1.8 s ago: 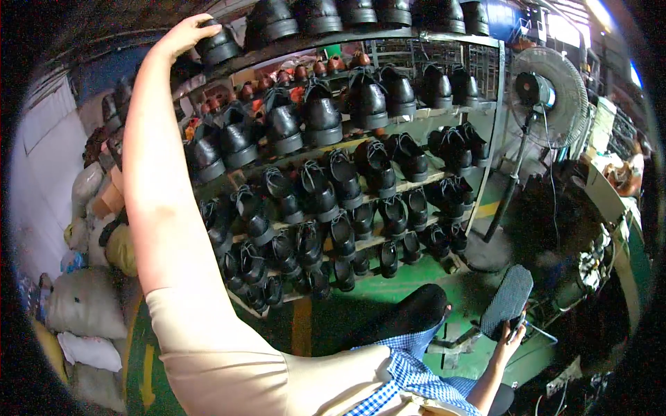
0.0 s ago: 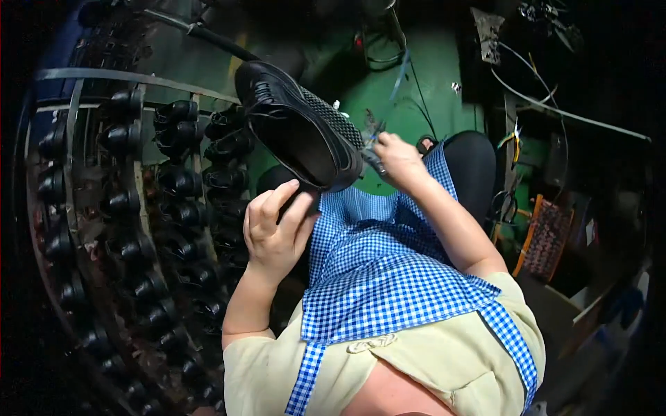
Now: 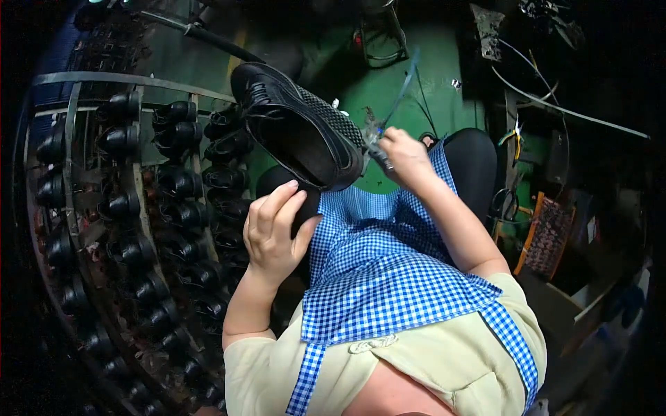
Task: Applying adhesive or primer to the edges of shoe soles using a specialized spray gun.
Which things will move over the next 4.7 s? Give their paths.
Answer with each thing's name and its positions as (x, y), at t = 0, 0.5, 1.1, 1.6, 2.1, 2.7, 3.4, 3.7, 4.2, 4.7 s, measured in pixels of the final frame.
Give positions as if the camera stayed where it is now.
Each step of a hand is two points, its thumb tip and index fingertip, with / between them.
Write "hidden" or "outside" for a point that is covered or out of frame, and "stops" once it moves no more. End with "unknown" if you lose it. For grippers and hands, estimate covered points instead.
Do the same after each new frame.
metal spray gun with blue hose: (377, 152) (383, 138) (400, 71) (372, 42) (369, 59) (366, 118) (366, 169) (377, 189) (406, 210) (420, 148)
black leather lace-up shoe: (296, 125) (285, 131) (293, 123) (293, 130) (293, 129) (290, 125) (289, 126) (290, 124) (308, 122) (349, 113)
swivel shoe stand with textured pad: (335, 120) (329, 147) (326, 120) (328, 130) (328, 111) (314, 103) (307, 114) (304, 118) (294, 110) hidden
left hand: (316, 216)/(304, 194) (299, 224)/(291, 213) (291, 234)/(304, 223) (282, 246)/(297, 235) (283, 246)/(297, 235) (284, 239)/(302, 225) (279, 236)/(303, 216) (281, 231)/(306, 209) (313, 197)/(326, 181) (356, 111)/(350, 81)
right hand: (384, 157)/(382, 147) (378, 146)/(387, 138) (380, 82)/(384, 86) (351, 50)/(347, 53) (346, 70)/(357, 72) (348, 129)/(358, 128) (350, 177)/(365, 171) (363, 201)/(375, 189) (389, 223)/(404, 210) (400, 156)/(413, 153)

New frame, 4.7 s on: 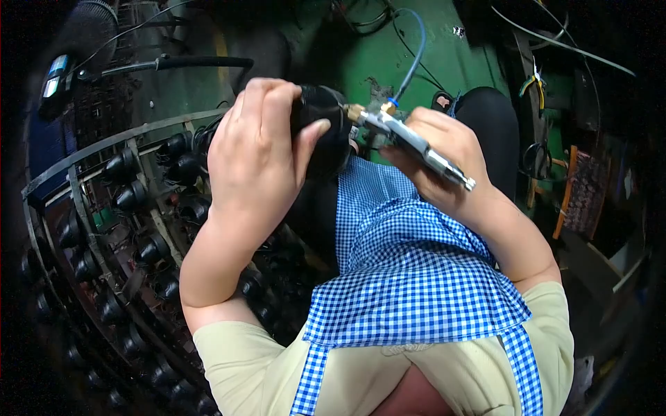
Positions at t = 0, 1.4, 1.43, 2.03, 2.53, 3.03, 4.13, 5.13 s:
metal spray gun with blue hose: (408, 141) (323, 153) (326, 151) (325, 139) (334, 144) (385, 173) (429, 140) (350, 135)
black leather lace-up shoe: (307, 130) (251, 150) (252, 147) (252, 152) (260, 163) (261, 162) (311, 119) (260, 144)
swivel shoe stand with textured pad: hidden (301, 94) (303, 93) (296, 88) (285, 95) (272, 101) hidden (316, 95)
left hand: (317, 122)/(295, 94) (205, 69)/(192, 81) (198, 73)/(190, 81) (258, 233)/(257, 209) (270, 232)/(273, 212) (288, 224)/(314, 201) (324, 146)/(304, 95) (225, 242)/(213, 228)
right hand: (386, 157)/(402, 149) (311, 165)/(327, 159) (313, 165)/(329, 159) (311, 154)/(321, 146) (317, 163)/(333, 154) (366, 194)/(375, 182) (404, 156)/(417, 143) (358, 140)/(352, 123)

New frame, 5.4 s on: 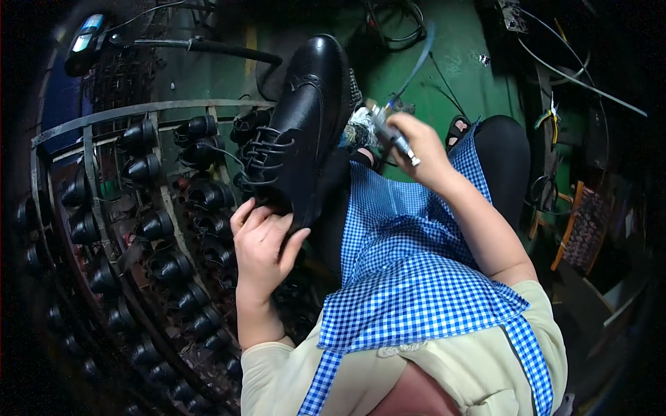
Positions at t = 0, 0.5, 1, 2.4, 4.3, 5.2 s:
metal spray gun with blue hose: (391, 133) (373, 78) (376, 64) (381, 103) (372, 108) (381, 146)
black leather lace-up shoe: (300, 130) (299, 139) (305, 140) (168, 273) hidden hidden
swivel shoe stand with textured pad: (353, 94) (343, 99) (343, 99) (343, 99) (343, 99) (348, 114)
left hand: (304, 233)/(291, 218) (323, 239)/(310, 232) (325, 241)/(312, 232) (223, 308)/(202, 310) unknown
right hand: (389, 145)/(386, 127) (351, 94)/(364, 82) (349, 73)/(358, 67) (365, 120)/(371, 95) (363, 124)/(372, 107) (384, 155)/(383, 140)

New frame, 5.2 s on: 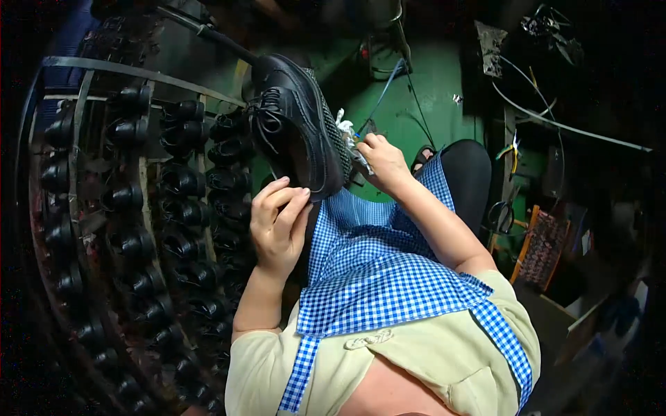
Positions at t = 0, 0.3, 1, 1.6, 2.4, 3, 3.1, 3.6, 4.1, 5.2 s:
metal spray gun with blue hose: (359, 156) (382, 156) (369, 149) (370, 170) (392, 205) (416, 185) (418, 169) (391, 104) (365, 109) (340, 163)
black leather lace-up shoe: (293, 125) (293, 127) (293, 127) (290, 131) (304, 132) (329, 121) (347, 115) (303, 117) (286, 127) (274, 137)
swivel shoe stand with textured pad: (331, 125) (327, 131) (323, 132) (318, 132) (320, 128) (327, 115) (347, 110) (326, 130) (313, 138) (303, 118)
left hand: (307, 205)/(307, 192) (292, 214)/(299, 204) (290, 219)/(299, 208) (282, 222)/(294, 213) (295, 207)/(318, 193) (335, 158)/(358, 127) (346, 134)/(360, 101) (336, 60)/(316, 44) (313, 49)/(285, 37) (291, 46)/(262, 44)
right hand: (360, 164)/(362, 150) (378, 167)/(383, 158) (352, 161)/(363, 159) (353, 179)/(367, 180) (375, 215)/(390, 211) (398, 193)/(411, 191) (399, 175)/(412, 173) (372, 108)/(377, 104) (347, 112)/(360, 115) (329, 167)/(341, 163)

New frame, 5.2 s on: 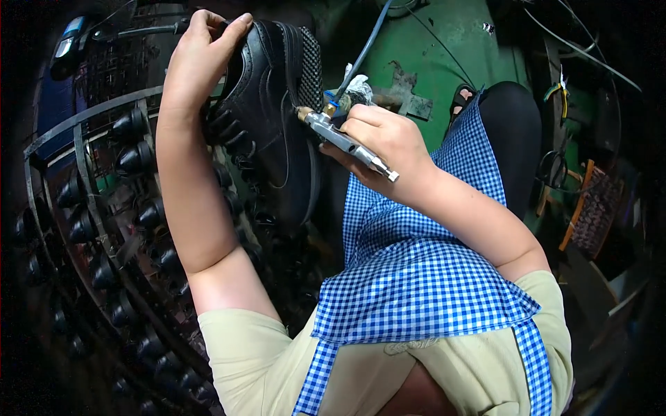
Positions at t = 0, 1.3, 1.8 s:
metal spray gun with blue hose: (346, 141) (420, 185) (461, 186)
black leather lace-up shoe: (268, 123) (285, 125) (309, 121)
left hand: (250, 20)/(222, 28) (308, 209)/(330, 175) (339, 176)/(350, 126)
right hand: (334, 148)/(346, 141) (400, 202)/(415, 190) (439, 205)/(458, 192)

